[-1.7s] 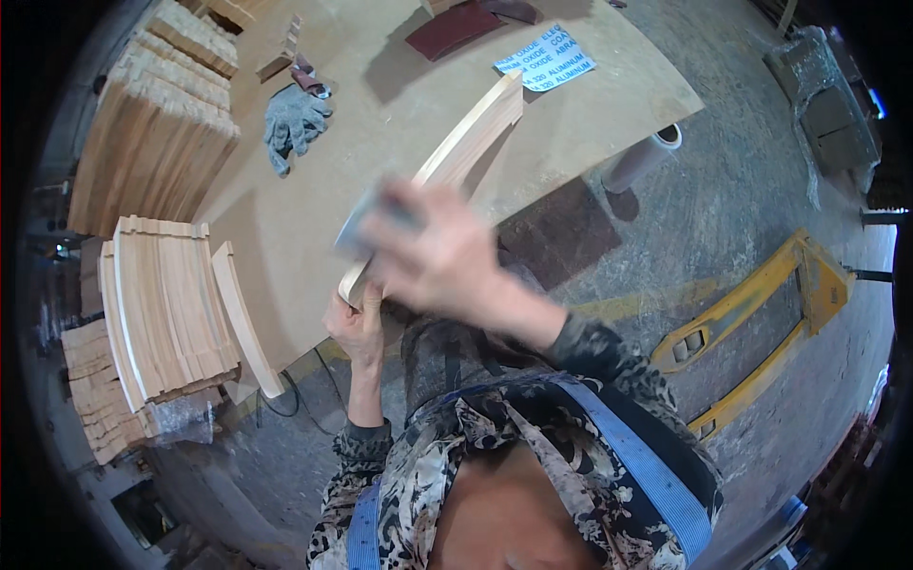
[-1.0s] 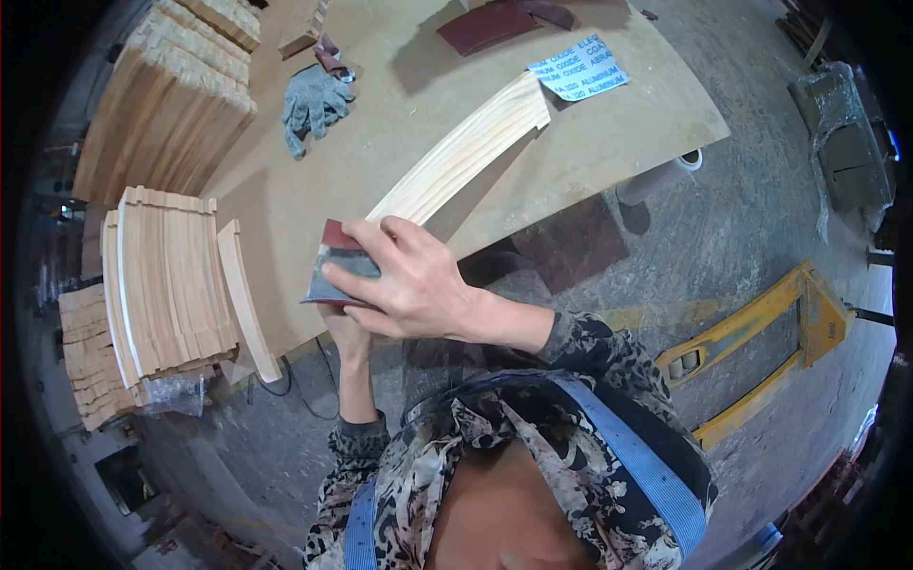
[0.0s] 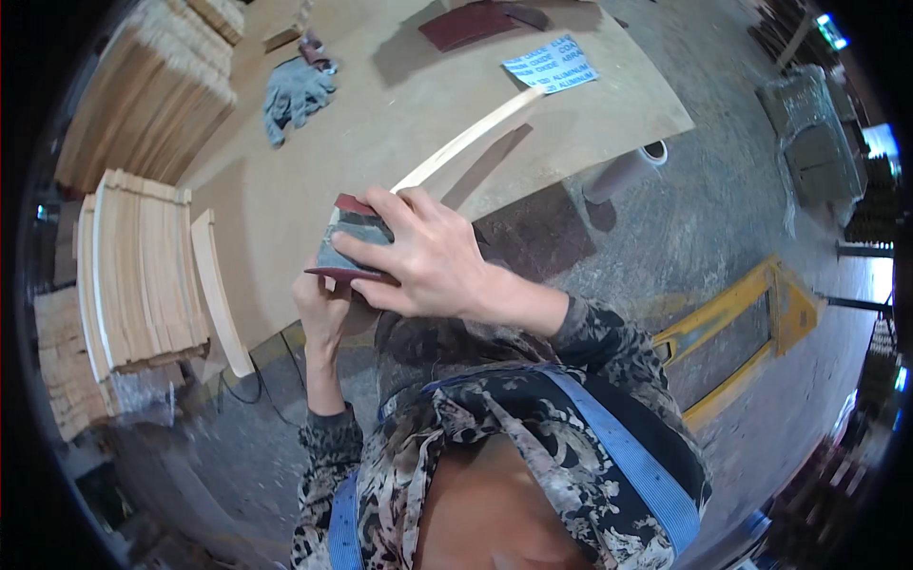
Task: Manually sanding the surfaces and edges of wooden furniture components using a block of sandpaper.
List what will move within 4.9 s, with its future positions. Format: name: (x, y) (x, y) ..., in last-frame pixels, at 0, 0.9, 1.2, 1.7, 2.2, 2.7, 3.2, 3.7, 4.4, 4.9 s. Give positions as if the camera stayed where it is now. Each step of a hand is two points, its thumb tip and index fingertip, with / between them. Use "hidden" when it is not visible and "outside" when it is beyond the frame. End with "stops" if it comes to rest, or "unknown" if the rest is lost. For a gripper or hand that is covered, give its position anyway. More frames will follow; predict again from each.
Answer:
maroon sandpaper block: (352, 242) (555, 118) (527, 90) (568, 151) (569, 182) (541, 146) (600, 141) (617, 142) (489, 241) (472, 227)
curved notched wooden slat: (431, 165) (443, 164) (429, 167) (423, 181) (367, 231) (412, 178) (430, 136) (446, 224) (430, 259) (430, 264)
left hand: (353, 260)/(339, 247) (469, 136)/(451, 123) (454, 154)/(430, 134) (425, 199)/(403, 183) (395, 236)/(409, 226) (414, 194)/(401, 180) (439, 149)/(422, 120) (479, 173)/(477, 150) (421, 190)/(440, 183) (409, 192)/(440, 188)
right hand: (376, 244)/(368, 220) (541, 119)/(556, 97) (519, 109)/(539, 76) (564, 150)/(571, 120) (569, 223)/(550, 168) (538, 163)/(552, 109) (591, 140)/(608, 105) (588, 159)/(608, 125) (491, 266)/(485, 221) (475, 258)/(475, 209)

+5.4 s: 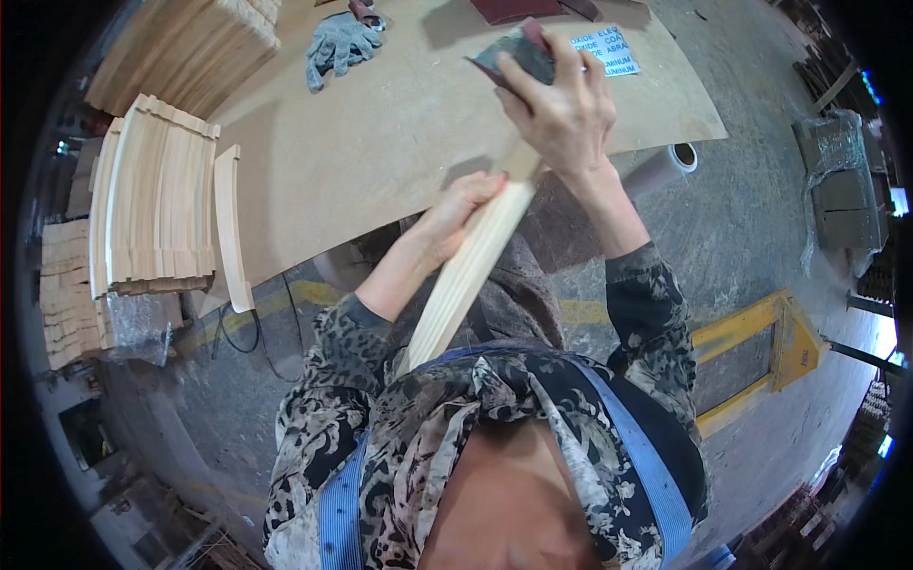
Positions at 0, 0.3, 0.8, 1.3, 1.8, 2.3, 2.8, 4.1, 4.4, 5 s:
maroon sandpaper block: (516, 60) (609, 128) (639, 175) (488, 141) (502, 115) (369, 195) (366, 186) (472, 72) (407, 144) (485, 91)
curved notched wooden slat: (478, 254) (468, 179) (451, 171) (433, 157) (439, 165) (436, 147) (433, 146) (404, 171) (325, 135) (399, 36)
left hand: (491, 168)/(507, 178) (495, 139)/(493, 126) (365, 251)/(369, 204) (352, 245)/(344, 225) (354, 231)/(350, 220) (356, 231)/(350, 222) (370, 225)/(349, 224) (354, 239)/(323, 221) (240, 166)/(216, 151) outside
right hand: (513, 98)/(509, 69) (595, 131)/(616, 107) (635, 173)/(650, 154) (490, 170)/(498, 131) (495, 142)/(498, 109) (387, 210)/(379, 184) (383, 187)/(374, 167) (465, 83)/(466, 68) (414, 169)/(405, 136) (478, 101)/(479, 88)

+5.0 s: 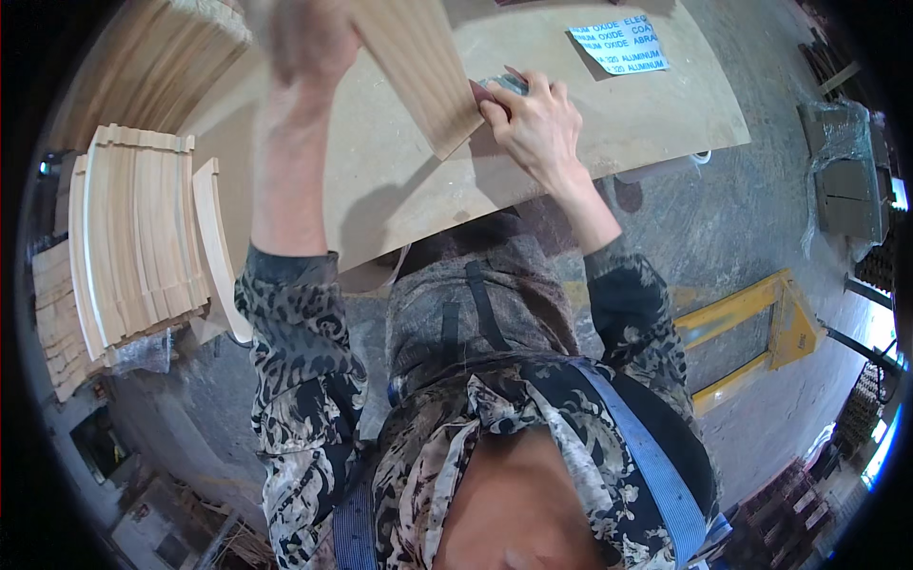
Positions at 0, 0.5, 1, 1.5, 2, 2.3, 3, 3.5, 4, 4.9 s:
maroon sandpaper block: (498, 91) (492, 93) (497, 71) (404, 128) (224, 279) (278, 305) (265, 229) (296, 192) (331, 215) (634, 169)
curved notched wooden slat: (407, 50) (421, 16) (346, 26) (249, 149) (266, 300) (309, 246) (280, 250) (280, 219) (315, 270) (533, 185)
left hand: outside outside outside (153, 180)/(148, 152) (244, 318)/(225, 314) (282, 316)/(269, 324) (275, 271)/(260, 279) (264, 246)/(246, 251) (316, 282)/(293, 276) (539, 197)/(558, 176)
right hand: (490, 104)/(490, 87) (484, 109)/(485, 89) (483, 102)/(493, 76) (400, 129)/(404, 91) (235, 290)/(224, 253) (288, 323)/(276, 283) (269, 259)/(265, 213) (287, 202)/(276, 151) (339, 238)/(309, 175) (682, 189)/(644, 157)

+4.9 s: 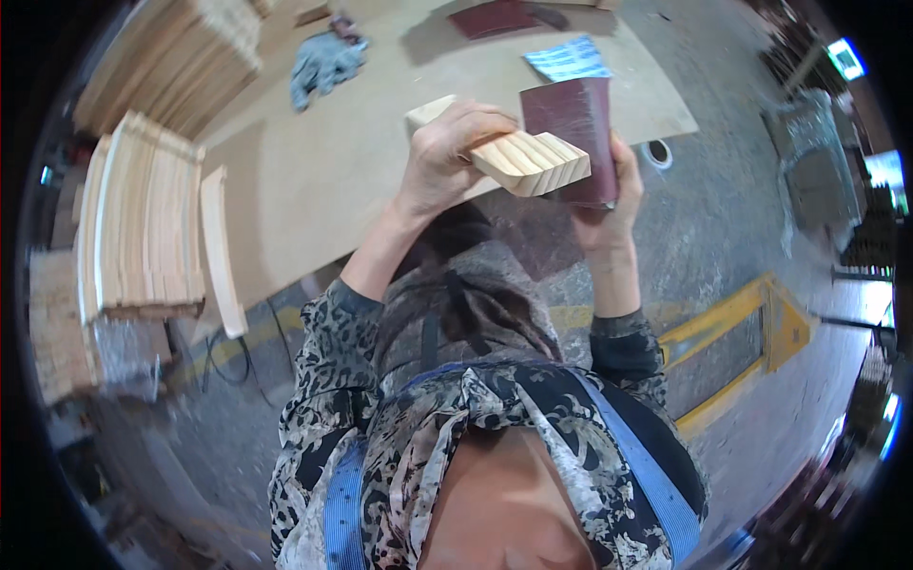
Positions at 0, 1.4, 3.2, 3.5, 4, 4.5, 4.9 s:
maroon sandpaper block: (573, 131) (640, 220) (607, 63) (492, 83) (399, 166) (406, 198) (416, 186)
curved notched wooden slat: (492, 145) (578, 174) (498, 161) (444, 185) (392, 161) (341, 154) (321, 153)
left hand: (499, 159)/(509, 132) (546, 207)/(555, 165) (507, 99)/(506, 122) (420, 93)/(478, 124) (348, 55)/(402, 57) (260, 116)/(292, 98) (255, 140)/(284, 120)
right hand: (614, 137)/(581, 123) (641, 220)/(636, 210) (581, 86)/(619, 52) (482, 114)/(488, 70) (409, 201)/(390, 159) (425, 213)/(417, 173) (407, 219)/(417, 161)

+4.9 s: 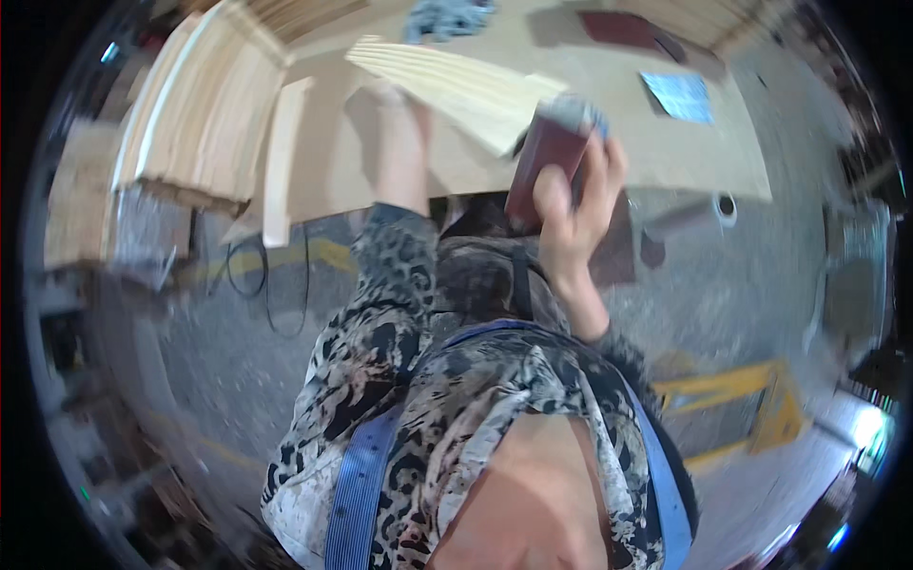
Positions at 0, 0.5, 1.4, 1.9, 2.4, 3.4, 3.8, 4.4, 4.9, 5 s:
maroon sandpaper block: (551, 160) (578, 218) (558, 215) (582, 78) (695, 86) (526, 187) (546, 179) (536, 225) (650, 188) (639, 191)
curved notched wooden slat: (459, 90) (403, 141) (396, 155) stops
curved notched wooden slat: (281, 160) (281, 160) (297, 137) (425, 145) (534, 179) (485, 47) (460, 25) (479, 36) (509, 54) (513, 60)
left hand: (374, 55)/(410, 46) (483, 82)/(461, 92) (313, 163)/(281, 150) (405, 187)/(415, 145) (499, 251)/(510, 188) (474, 20)/(502, 43) (446, 10)/(497, 22) (456, 6)/(468, 3) (490, 28)/(480, 11) (493, 30)/(477, 5)
right hand: (531, 188)/(560, 137) (585, 226)/(595, 189) (556, 231)/(564, 190) (579, 94)/(597, 54) (695, 82)/(702, 67) (533, 196)/(542, 133) (542, 195)/(559, 152) (533, 241)/(555, 172) (653, 194)/(666, 161) (629, 200)/(656, 161)

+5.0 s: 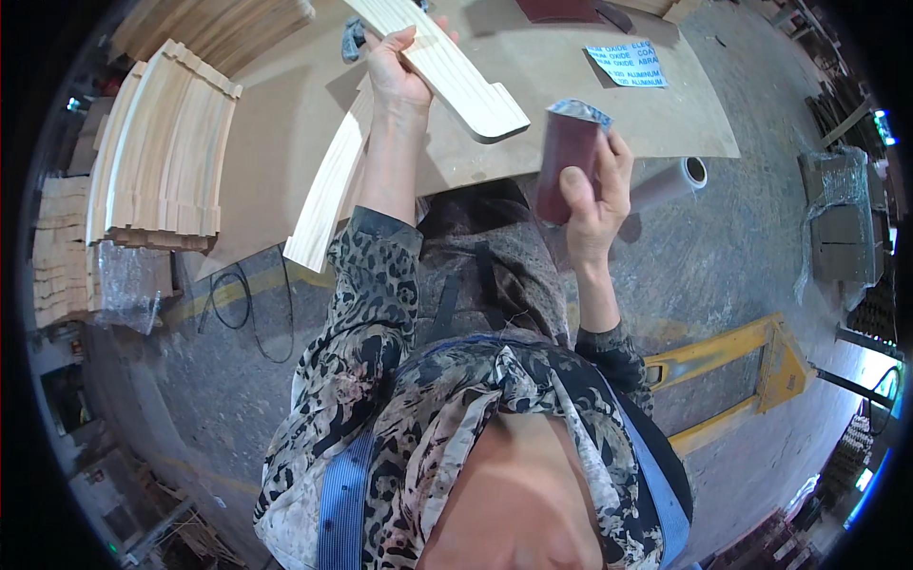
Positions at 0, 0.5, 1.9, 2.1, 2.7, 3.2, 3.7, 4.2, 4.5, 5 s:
maroon sandpaper block: (571, 161) (576, 184) (612, 170) (603, 181) (587, 188) (591, 192) (584, 181) (589, 188) (584, 187) (578, 189)
curved notched wooden slat: (432, 57) (422, 53) (303, 133) (285, 162) (342, 143) (330, 161) (318, 183) (354, 131) (340, 158) (341, 144)
left hand: (407, 31)/(390, 11) (392, 24)/(380, 18) (290, 91)/(315, 85) (278, 136)/(299, 137) (325, 173)/(321, 130) (328, 166)/(347, 162) (325, 168)/(333, 163) (355, 146)/(357, 145) (326, 152)/(332, 141) (350, 155)/(327, 115)
right hand: (561, 172)/(585, 127) (570, 179)/(587, 153) (603, 173)/(626, 153) (599, 184)/(619, 162) (579, 196)/(595, 168) (582, 199)/(600, 171) (577, 191)/(592, 162) (582, 196)/(599, 169) (578, 193)/(595, 166) (571, 197)/(587, 168)

